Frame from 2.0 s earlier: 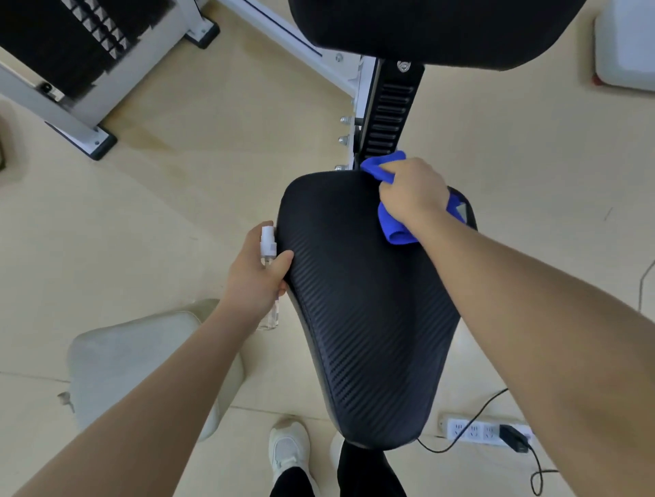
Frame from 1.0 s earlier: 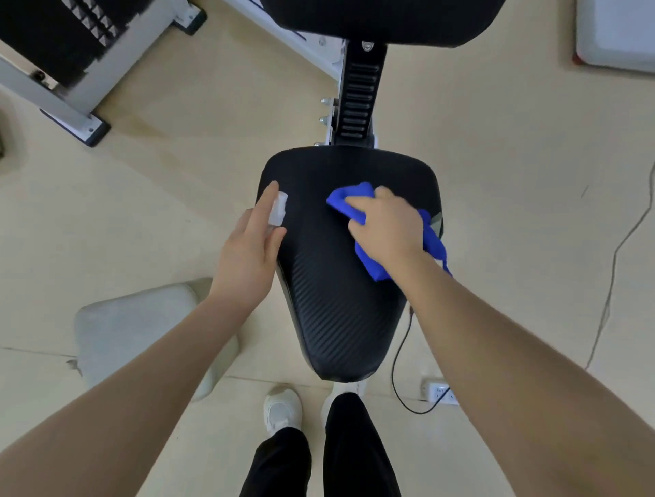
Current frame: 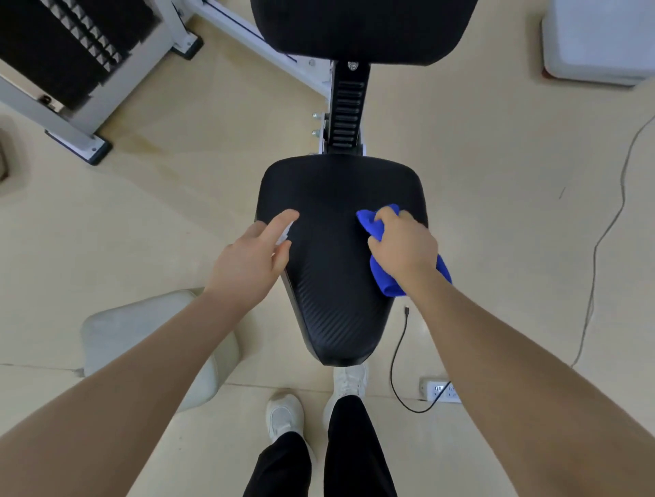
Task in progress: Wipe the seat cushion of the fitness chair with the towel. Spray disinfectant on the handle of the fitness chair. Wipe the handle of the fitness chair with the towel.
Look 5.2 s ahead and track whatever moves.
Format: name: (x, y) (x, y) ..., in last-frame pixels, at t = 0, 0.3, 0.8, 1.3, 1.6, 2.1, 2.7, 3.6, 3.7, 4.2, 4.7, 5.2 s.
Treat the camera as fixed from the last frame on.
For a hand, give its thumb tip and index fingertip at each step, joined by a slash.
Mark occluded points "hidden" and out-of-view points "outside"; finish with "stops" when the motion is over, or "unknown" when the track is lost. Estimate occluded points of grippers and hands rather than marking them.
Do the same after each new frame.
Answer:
blue towel: (394, 256) (392, 325) (360, 318) (384, 350) (362, 341) (449, 199) hidden hidden hidden hidden hidden hidden
small clear spray bottle with white cap: (281, 238) (286, 237) (273, 248) (287, 301) (284, 307) (229, 200) hidden hidden hidden hidden hidden hidden
left hand: (286, 239)/(295, 208) (289, 236)/(305, 199) (275, 250)/(284, 220) (294, 301)/(304, 273) (288, 310)/(300, 276) (232, 202)/(262, 126) unknown
right hand: (376, 233)/(382, 221) (360, 298)/(357, 290) (331, 294)/(332, 276) (392, 321)/(387, 313) (348, 335)/(337, 311) (422, 167)/(405, 137) unknown

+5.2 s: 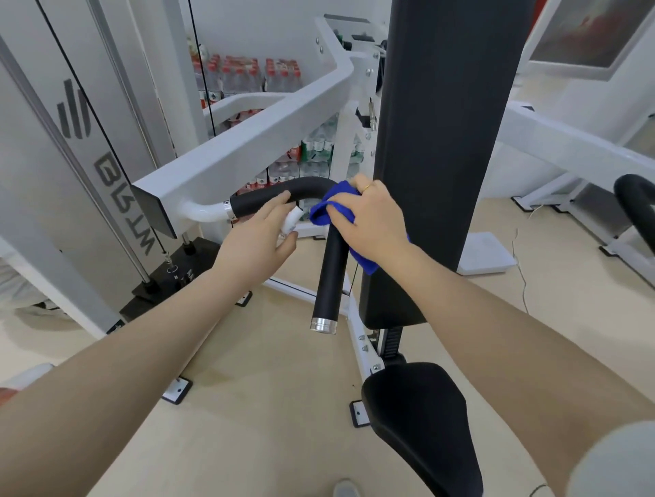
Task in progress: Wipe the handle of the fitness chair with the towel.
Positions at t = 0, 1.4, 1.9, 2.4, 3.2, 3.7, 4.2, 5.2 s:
blue towel: (350, 220) (358, 181) (283, 196) (220, 245) (327, 193) (313, 200) (328, 208) (375, 230)
small clear spray bottle with white cap: (287, 230) hidden (200, 208) (186, 224) (209, 216) (208, 221) hidden hidden
left hand: (296, 229)/(293, 198) (265, 195)/(260, 171) (206, 205)/(187, 183) (193, 212)/(196, 200) (208, 216)/(204, 194) (205, 221)/(204, 202) (263, 226)/(269, 188) (346, 199)/(356, 185)
right hand: (331, 205)/(330, 203) (321, 146)/(314, 144) (211, 204)/(216, 201) (199, 204)/(214, 201) (264, 166)/(285, 179) (292, 196)/(285, 175) (313, 160)/(341, 186) (372, 190)/(368, 198)

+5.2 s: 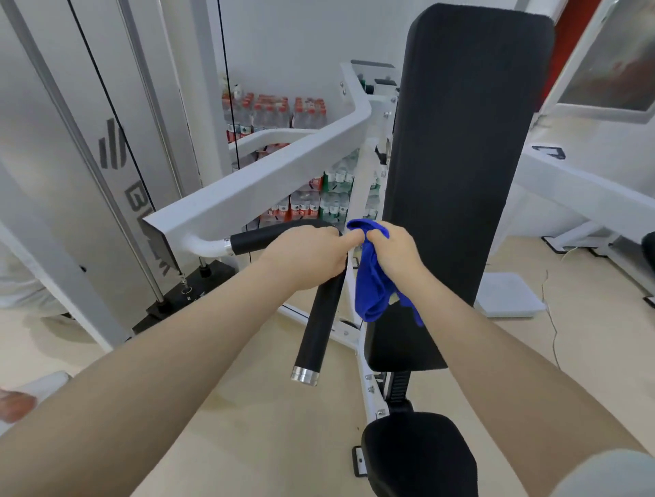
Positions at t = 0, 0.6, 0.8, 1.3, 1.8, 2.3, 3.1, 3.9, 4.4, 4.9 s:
blue towel: (374, 275) (361, 280) (351, 259) (350, 243) (345, 262) (346, 293) (312, 367) (336, 218) (316, 232) (386, 276)
small clear spray bottle with white cap: hidden (276, 252) (275, 255) (270, 262) (287, 272) (268, 325) (270, 323) (238, 262) (231, 273) (342, 214)
left hand: (342, 244)/(354, 230) (287, 248)/(275, 218) (283, 252)/(271, 218) (277, 260)/(268, 229) (296, 272)/(294, 238) (283, 292)/(296, 292) (283, 292)/(290, 290) (250, 249)/(257, 238) (243, 264)/(245, 261) (354, 211)/(357, 197)
right hand: (372, 234)/(367, 243) (350, 235)/(338, 231) (321, 230)/(313, 222) (324, 213)/(310, 203) (327, 241)/(313, 235) (329, 255)/(315, 246) (301, 336)/(293, 323) (276, 241)/(264, 212) (297, 237)/(304, 226) (354, 225)/(359, 259)

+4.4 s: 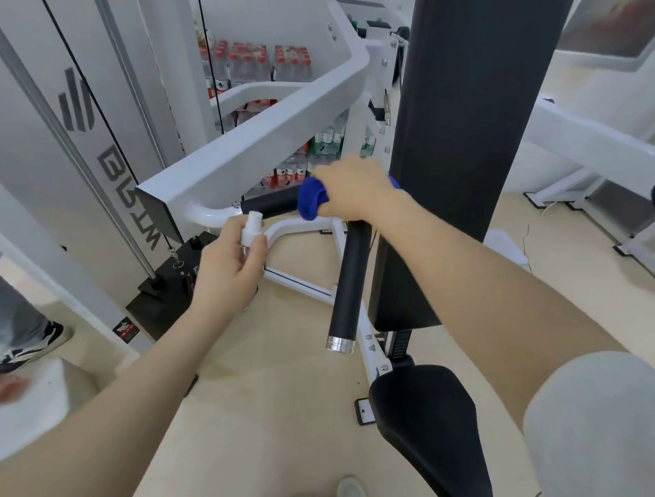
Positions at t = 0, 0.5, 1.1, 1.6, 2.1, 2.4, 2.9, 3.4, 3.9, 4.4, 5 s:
blue towel: (333, 195) (409, 239) (524, 310) outside outside outside outside outside outside outside outside
small clear spray bottle with white cap: (249, 244) (375, 172) (513, 284) (625, 325) outside outside outside (649, 229) (654, 224) outside outside
left hand: (262, 234)/(263, 230) (389, 167)/(391, 152) (520, 288)/(540, 253) (639, 326)/(646, 301) outside outside outside outside/(649, 204) outside/(654, 213) outside outside
right hand: (312, 201)/(319, 188) (374, 186)/(379, 222) (515, 258)/(525, 274) outside outside outside outside (652, 175)/(641, 174) outside/(646, 173) outside outside

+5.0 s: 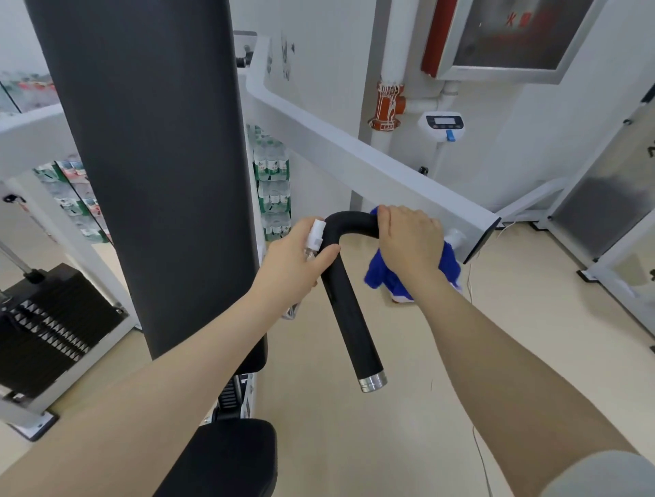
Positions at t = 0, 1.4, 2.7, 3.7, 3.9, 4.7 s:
blue towel: (409, 264) (400, 273) (347, 357) (294, 264) (320, 232) (315, 247)
small clear spray bottle with white cap: (306, 261) hidden (268, 327) (244, 297) (254, 287) (270, 275)
left hand: (336, 240)/(326, 221) (353, 345)/(355, 324) (283, 307)/(284, 287) (256, 278)/(260, 261) (272, 266)/(281, 250) (282, 246)/(294, 244)
right hand: (388, 216)/(388, 220) (435, 208)/(425, 234) (319, 287)/(322, 216) (320, 218)/(302, 194) (341, 237)/(326, 193) (330, 201)/(327, 213)

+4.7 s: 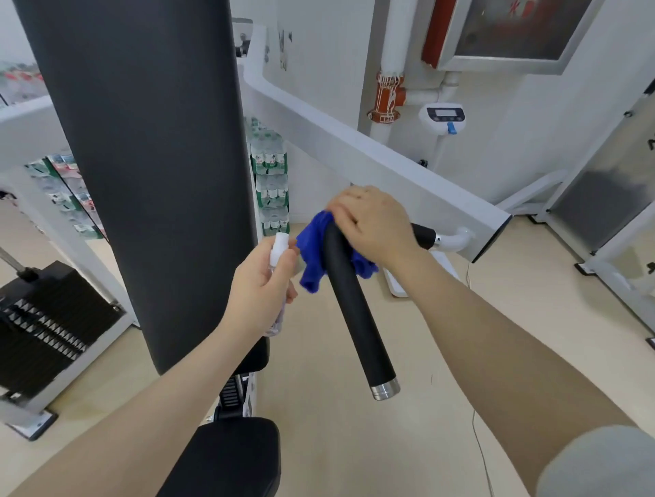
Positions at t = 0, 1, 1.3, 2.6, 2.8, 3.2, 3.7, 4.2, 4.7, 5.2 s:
blue towel: (322, 248) (304, 267) (338, 276) (347, 398) (309, 363) (247, 350) (274, 217) (259, 184) (252, 189) (246, 180)
small clear spray bottle with white cap: (276, 279) (260, 299) (251, 321) (216, 371) (185, 346) (149, 287) (245, 158) (230, 145) (214, 133) (191, 138)
left hand: (289, 248)/(302, 247) (270, 273)/(282, 273) (263, 291)/(274, 288) (232, 362)/(240, 331) (204, 339)/(208, 305) (160, 287)/(164, 250) (235, 163)/(273, 147) (226, 140)/(255, 133) (228, 139)/(254, 132) (199, 158)/(186, 106)
right hand: (338, 201)/(333, 213) (317, 244)/(309, 249) (307, 234)/(301, 239) (345, 375)/(337, 372) (285, 298)/(276, 295) (251, 321)/(255, 324) (294, 208)/(286, 203) (274, 166)/(267, 164) (262, 170)/(262, 172) (255, 151)/(245, 150)

